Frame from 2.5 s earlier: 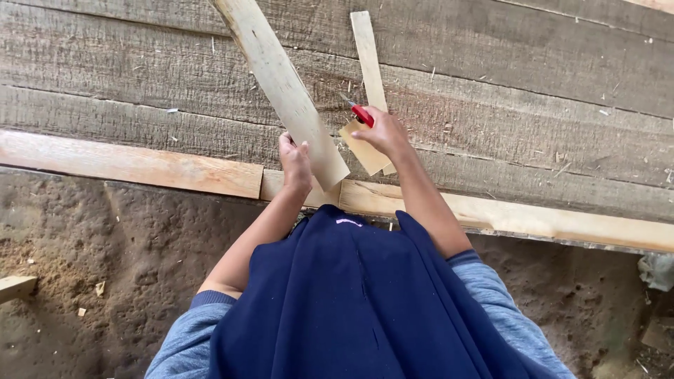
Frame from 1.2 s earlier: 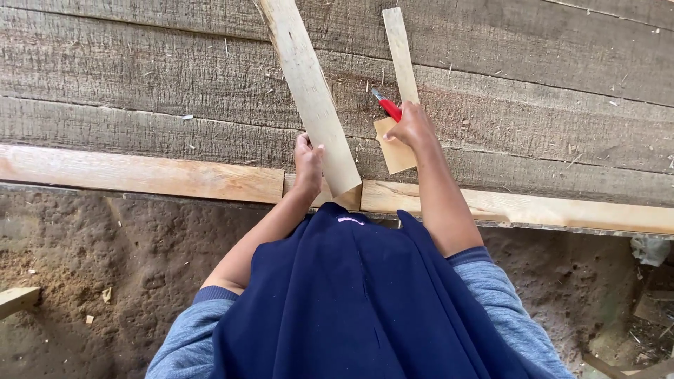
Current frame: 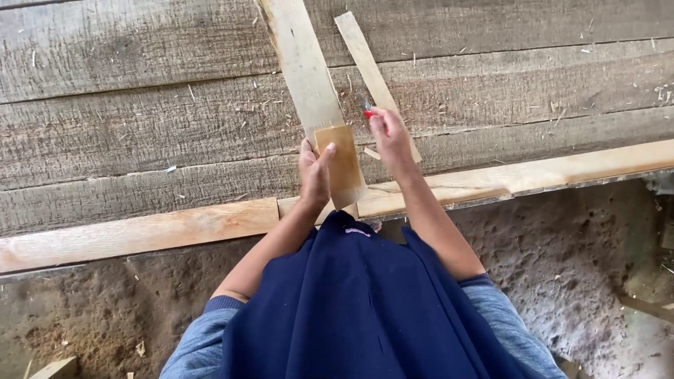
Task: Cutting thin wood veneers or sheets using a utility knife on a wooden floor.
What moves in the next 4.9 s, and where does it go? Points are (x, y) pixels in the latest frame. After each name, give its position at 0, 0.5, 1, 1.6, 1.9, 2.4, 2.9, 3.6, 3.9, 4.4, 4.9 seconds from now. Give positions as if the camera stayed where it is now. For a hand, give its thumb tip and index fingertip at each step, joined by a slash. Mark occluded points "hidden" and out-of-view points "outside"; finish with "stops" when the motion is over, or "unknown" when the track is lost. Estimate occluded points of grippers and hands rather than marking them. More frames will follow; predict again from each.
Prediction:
long pale veneer strip: (309, 79) (361, 67) (551, 72) outside outside outside outside outside outside outside (601, 151)
small tan veneer rectangle: (339, 160) (384, 151) (513, 162) (608, 165) (667, 153) outside outside outside outside outside (599, 151)
red utility knife: (369, 113) (335, 118) (335, 118) (335, 118) (335, 118) hidden hidden hidden hidden hidden hidden
left hand: (334, 144)/(322, 135) (381, 138)/(370, 126) (519, 146)/(512, 137) (619, 147)/(612, 137) outside outside outside outside outside outside (616, 171)/(580, 167)
right hand: (368, 118)/(368, 110) (392, 143)/(391, 125) (548, 156)/(546, 139) (657, 160)/(662, 143) outside outside outside outside outside outside (642, 163)/(631, 148)

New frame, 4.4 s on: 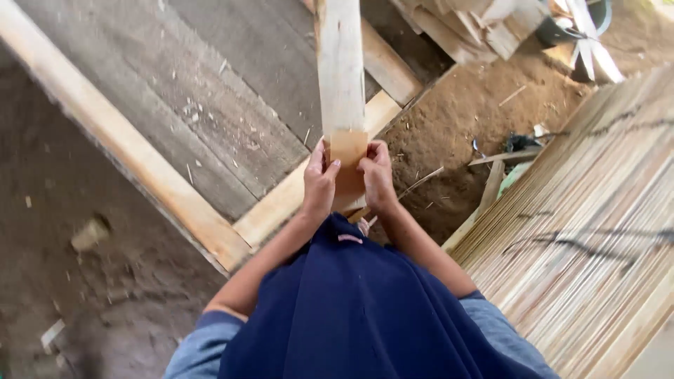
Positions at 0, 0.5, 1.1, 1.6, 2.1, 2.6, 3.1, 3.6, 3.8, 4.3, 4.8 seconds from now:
long pale veneer strip: (341, 74) (194, 82) (132, 66) outside outside outside stops
small tan veneer rectangle: (349, 162) (261, 149) (236, 129) (354, 78) outside outside stops
stack of veneer sheets: (463, 26) (463, 26) (463, 26) (463, 26) (463, 26) outside outside (252, 37) (251, 45) (205, 61) (189, 96)
wide veneer sheet with brown knot: hidden outside outside outside outside outside outside (343, 31) (343, 46) (313, 65) (283, 104)
left hand: (340, 162)/(323, 136) (244, 157)/(218, 135) (210, 139)/(187, 119) (326, 82)/(309, 59) (410, 12)/outside (282, 24)/(263, 38) (231, 31)/(241, 43) (242, 55)/(250, 66) (255, 68)/(262, 74) (230, 82)/(237, 74) (212, 131)/(218, 131)
right hand: (360, 171)/(362, 149) (258, 153)/(253, 129) (226, 130)/(214, 98) (355, 86)/(351, 42) (450, 17)/outside outside (343, 30)/(354, 7) (324, 54)/(334, 30) (309, 74)/(322, 39) (286, 88)/(287, 60) (260, 122)/(263, 96)

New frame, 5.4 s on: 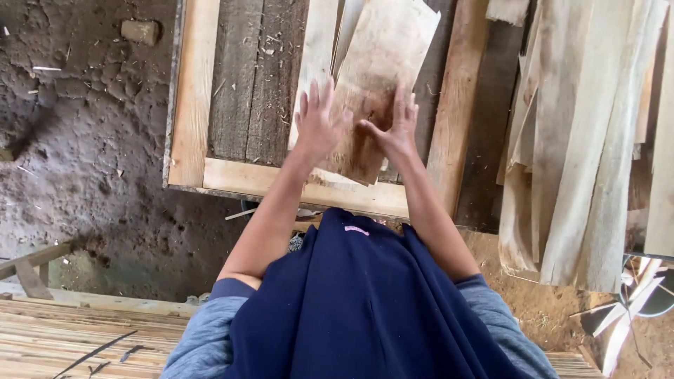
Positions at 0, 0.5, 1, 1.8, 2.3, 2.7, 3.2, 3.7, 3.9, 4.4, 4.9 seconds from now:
stack of veneer sheets: (329, 53) (369, 22) outside outside (455, 27) (450, 28) (426, 67) (429, 54) (432, 49) (468, 15) outside
wide veneer sheet with brown knot: (379, 84) (423, 33) outside (500, 21) (512, 49) (489, 114) (459, 151) (464, 143) (461, 141) (471, 119) outside
left hand: (350, 110)/(329, 79) (371, 151)/(382, 118) (379, 126)/(383, 102) (365, 132)/(383, 115) (362, 116)/(383, 109) (381, 135)/(397, 121) (391, 112)/(380, 95) (381, 95)/(374, 85) (387, 94)/(378, 85) (419, 44)/(411, 34) outside
right hand: (353, 127)/(400, 83) (389, 106)/(398, 68) (387, 89)/(391, 51) (445, 84)/(475, 48) (452, 106)/(479, 77) (450, 140)/(455, 133) (472, 149)/(493, 168) (463, 137)/(453, 159) (460, 141)/(449, 159) (455, 123)/(440, 140) (461, 12)/(478, 49)

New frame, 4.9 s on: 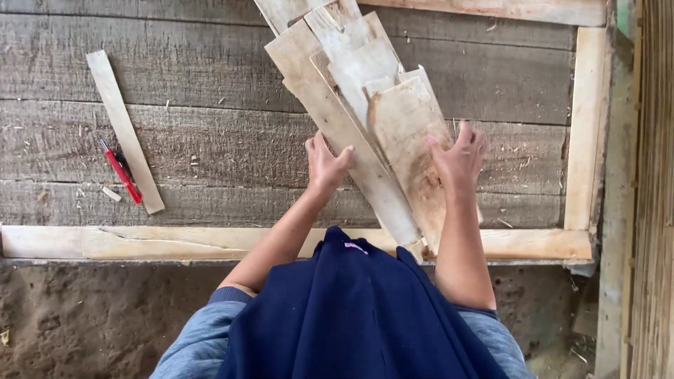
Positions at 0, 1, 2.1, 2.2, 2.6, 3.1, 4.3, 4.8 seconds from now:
red utility knife: (120, 173) (101, 142) (96, 131) (97, 129) (191, 129) (264, 145) (296, 138) (251, 127)
narrow wooden straightedge: (124, 132) (124, 132) (148, 83) (146, 87) (228, 94) (289, 108) (298, 106) (268, 106)
stack of veneer sheets: (358, 105) (370, 114) stops
wide veneer sheet with brown knot: (421, 158) (210, 126) (186, 115) (186, 115) (186, 115) (210, 137) (188, 135) (145, 132)
left hand: (353, 151)/(323, 133) (182, 153)/(182, 140) (170, 132)/(172, 131) (169, 128)/(172, 126) (241, 130)/(243, 135) (246, 118)/(250, 109) (248, 105)/(252, 99) (119, 84)/(147, 76)
right hand: (429, 140)/(461, 126) (238, 166)/(230, 135) (171, 141)/(197, 119) (165, 137)/(183, 124) (239, 144)/(247, 136) (283, 167)/(289, 152) (314, 151)/(329, 146) (265, 137)/(287, 137)

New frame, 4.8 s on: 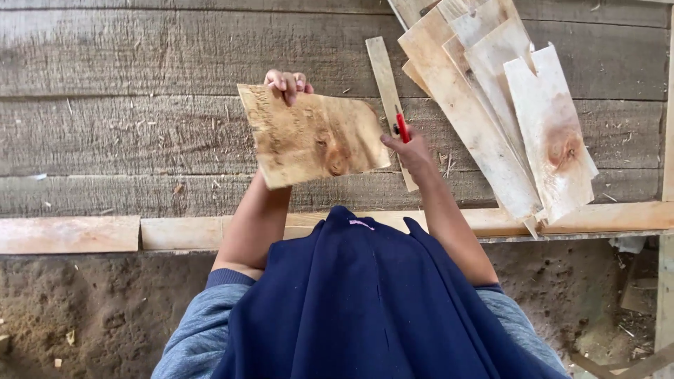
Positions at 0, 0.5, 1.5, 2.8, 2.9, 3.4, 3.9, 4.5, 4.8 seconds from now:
red utility knife: (401, 126) (399, 130) (415, 144) (358, 163) (355, 164) (410, 154) (415, 150) (412, 143) (377, 129)
narrow wooden straightedge: (391, 105) (405, 98) (405, 102) (356, 112) (357, 113) (359, 122) (355, 127) stops
left hand: (271, 88)/(290, 80) (249, 121)/(252, 116) (348, 168)/(349, 132) (351, 163)/(356, 116) (354, 161)/(356, 117) (359, 158)/(357, 115) (360, 159)/(357, 117) (356, 163)/(356, 122) (354, 166)/(355, 124)
right hand: (377, 137)/(392, 136) (391, 144)/(401, 139) (416, 165)/(429, 145) (352, 180)/(371, 153) (350, 180)/(369, 153) (396, 160)/(403, 156) (404, 149)/(405, 152) (405, 141)/(405, 145) (380, 144)/(386, 118)

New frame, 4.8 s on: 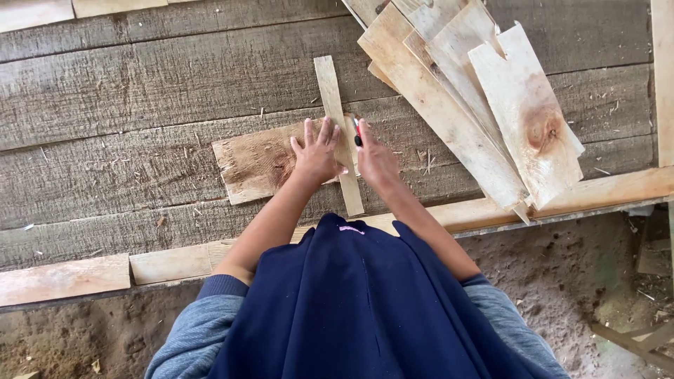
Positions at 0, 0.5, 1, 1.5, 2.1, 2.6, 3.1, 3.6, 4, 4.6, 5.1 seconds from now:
red utility knife: (358, 134) (346, 137) (354, 172) (360, 200) (352, 139) (345, 139) (352, 178) (359, 196) (353, 147) (345, 140) (353, 181)
right hand: (364, 148)/(366, 121) (343, 147)/(344, 116) (359, 184)/(358, 158) (368, 216)/(364, 186) (358, 150)/(357, 120) (347, 150)/(344, 119) (359, 190)/(355, 162) (368, 211)/(361, 185) (360, 159)/(358, 128) (347, 149)/(344, 118) (361, 195)/(355, 166)

